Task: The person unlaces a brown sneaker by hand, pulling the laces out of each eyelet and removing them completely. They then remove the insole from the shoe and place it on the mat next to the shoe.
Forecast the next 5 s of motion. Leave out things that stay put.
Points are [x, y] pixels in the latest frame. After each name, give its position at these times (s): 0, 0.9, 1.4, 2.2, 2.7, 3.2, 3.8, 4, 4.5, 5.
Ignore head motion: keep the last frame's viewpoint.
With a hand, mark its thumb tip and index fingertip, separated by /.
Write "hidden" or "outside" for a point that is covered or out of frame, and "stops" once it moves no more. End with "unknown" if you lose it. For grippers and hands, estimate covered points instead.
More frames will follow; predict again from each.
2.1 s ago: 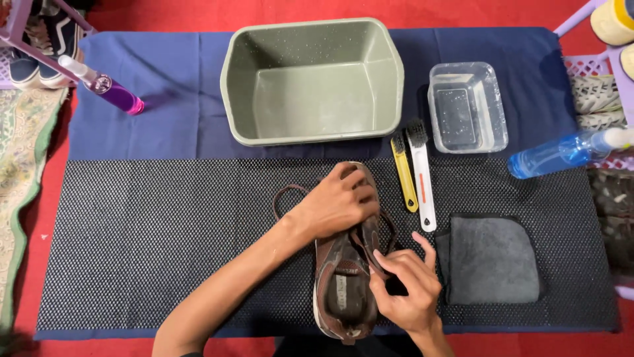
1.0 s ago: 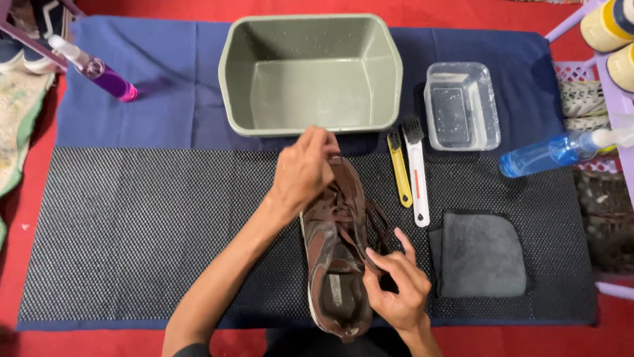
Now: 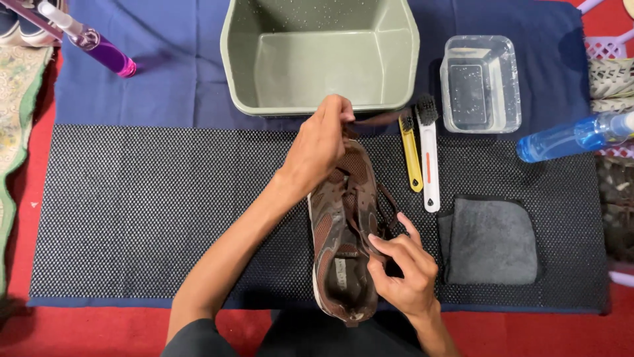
brown shoelace: [351, 188] [341, 193] [335, 190] [346, 188] [360, 170] [351, 183] [366, 179] [358, 183] [369, 173] [347, 178]
left hand: [326, 130]/[347, 120] [331, 202]/[328, 189] [334, 207]/[327, 184] [341, 199]/[329, 186] [344, 204]/[325, 189] [345, 205]/[326, 191] [348, 203]/[327, 178] stops
right hand: [378, 245]/[373, 240] [349, 192]/[355, 190] [344, 189]/[344, 187] [355, 185]/[339, 181] [377, 142]/[381, 148] [354, 184]/[349, 185] [431, 105]/[431, 114] [386, 148]/[361, 140] [421, 101]/[421, 115] [345, 186]/[342, 187]

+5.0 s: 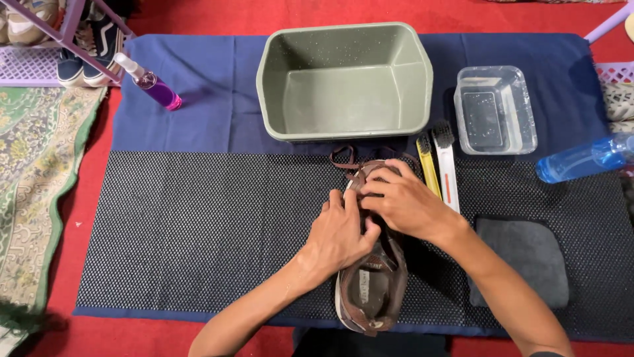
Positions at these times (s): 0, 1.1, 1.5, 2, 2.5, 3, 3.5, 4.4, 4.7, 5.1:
brown shoelace: [371, 198] [372, 199] [395, 188] [392, 190] [385, 197] [333, 193] [367, 193] [351, 194] [304, 193] [304, 230]
left hand: [369, 223]/[351, 203] [374, 228]/[352, 207] [369, 229]/[350, 212] [381, 225]/[356, 204] [392, 235]/[398, 229] [271, 299]/[298, 228] [381, 230]/[379, 205] [361, 248]/[372, 233] [344, 255]/[348, 237] [236, 268]/[255, 231]
right hand: [369, 205]/[366, 207] [377, 204]/[377, 207] [442, 123]/[436, 138] [426, 165]/[405, 166] [350, 283]/[339, 290] [443, 237]/[441, 228] [395, 212]/[396, 207] [389, 207]/[367, 191] [392, 198]/[384, 195] [386, 203]/[386, 203]

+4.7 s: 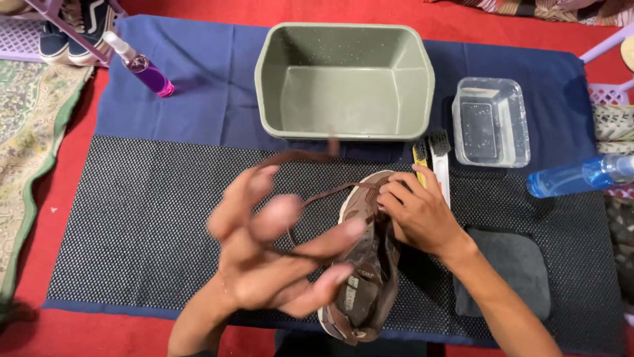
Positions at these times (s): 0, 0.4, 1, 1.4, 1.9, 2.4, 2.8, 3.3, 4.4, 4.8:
brown shoelace: [307, 198] [302, 235] [292, 225] [304, 223] [293, 227] [295, 228] [296, 223] [308, 208] [362, 202] [369, 199]
left hand: [346, 267]/[351, 248] [229, 274]/[250, 233] [382, 242]/[371, 197] [380, 248]/[364, 196] [368, 245]/[373, 222] [365, 249]/[365, 220] [360, 265]/[352, 221] [355, 257]/[352, 222] [356, 262]/[353, 225] [352, 261]/[355, 230]
right hand: [388, 205]/[381, 200] [382, 209]/[382, 209] [383, 202]/[382, 200] [387, 192]/[386, 195] [379, 203]/[367, 201] [376, 192]/[355, 181] [361, 190]/[364, 196] [353, 205]/[351, 201] [381, 173]/[355, 175] [380, 162]/[385, 169]

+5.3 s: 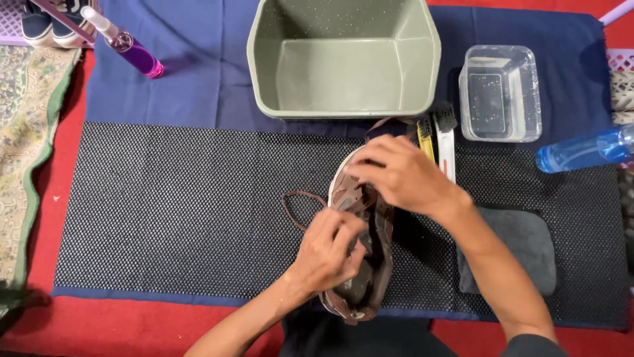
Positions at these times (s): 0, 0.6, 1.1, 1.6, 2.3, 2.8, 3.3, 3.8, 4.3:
brown shoelace: [363, 183] [394, 169] [373, 192] [417, 151] [380, 173] [425, 170] [410, 182] [465, 164] [500, 177]
left hand: [357, 237]/[361, 226] [372, 244]/[351, 222] [365, 242]/[374, 210] [366, 240]/[359, 203] [361, 240]/[368, 204] [356, 234]/[353, 197] [361, 234]/[354, 195] [362, 235]/[355, 200] [363, 243]/[355, 199]
right hand: [370, 172]/[349, 168] [464, 105]/[451, 110] [374, 178]/[372, 179] [580, 79]/[569, 89] [387, 189]/[391, 185] [567, 122]/[551, 124] [426, 179]/[420, 161] [557, 127]/[542, 143] [399, 193]/[398, 180]

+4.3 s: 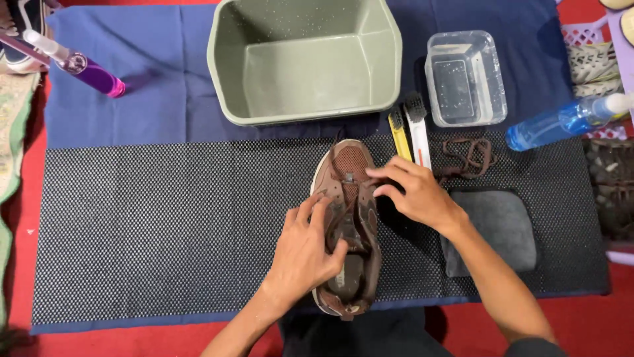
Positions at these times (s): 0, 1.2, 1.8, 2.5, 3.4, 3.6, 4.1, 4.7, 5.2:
brown shoelace: [466, 161] [463, 178] [469, 177] [457, 190] [431, 195] [419, 193] [431, 162] [405, 170] [371, 171]
left hand: [341, 241]/[330, 198] [350, 226]/[357, 200] [340, 233]/[341, 200] [388, 183]/[389, 165] [395, 175]/[398, 172] [401, 177]/[408, 176] [399, 148]/[405, 145] [315, 173]/[295, 188] [223, 175]/[213, 196]
right hand: [373, 187]/[370, 175] [378, 186]/[371, 188] [516, 159]/[511, 147] [482, 185]/[473, 162] [446, 180]/[445, 172] [434, 183]/[449, 152] [447, 175]/[439, 168] [490, 176]/[471, 168] [534, 169]/[516, 168]

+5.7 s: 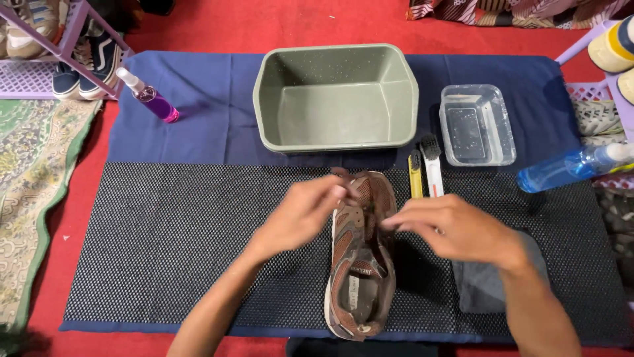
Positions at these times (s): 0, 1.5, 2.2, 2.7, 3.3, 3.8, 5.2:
brown shoelace: [362, 203] [292, 202] [139, 208] [137, 216] stops
dark insole: [359, 295] [359, 295] [359, 295] [359, 295] [359, 295] [359, 295] [364, 264]
left hand: [344, 189]/[357, 200] [308, 212]/[301, 214] [138, 202]/[123, 198] [349, 298]/[364, 253] [344, 280]/[343, 241] [354, 260]/[347, 241] [343, 248]/[341, 243]
right hand: [401, 228]/[382, 224] [376, 237]/[363, 213] [404, 241]/[396, 229] [356, 294]/[361, 293] [380, 234]/[371, 220] [423, 171]/[417, 159] [365, 312]/[352, 286]

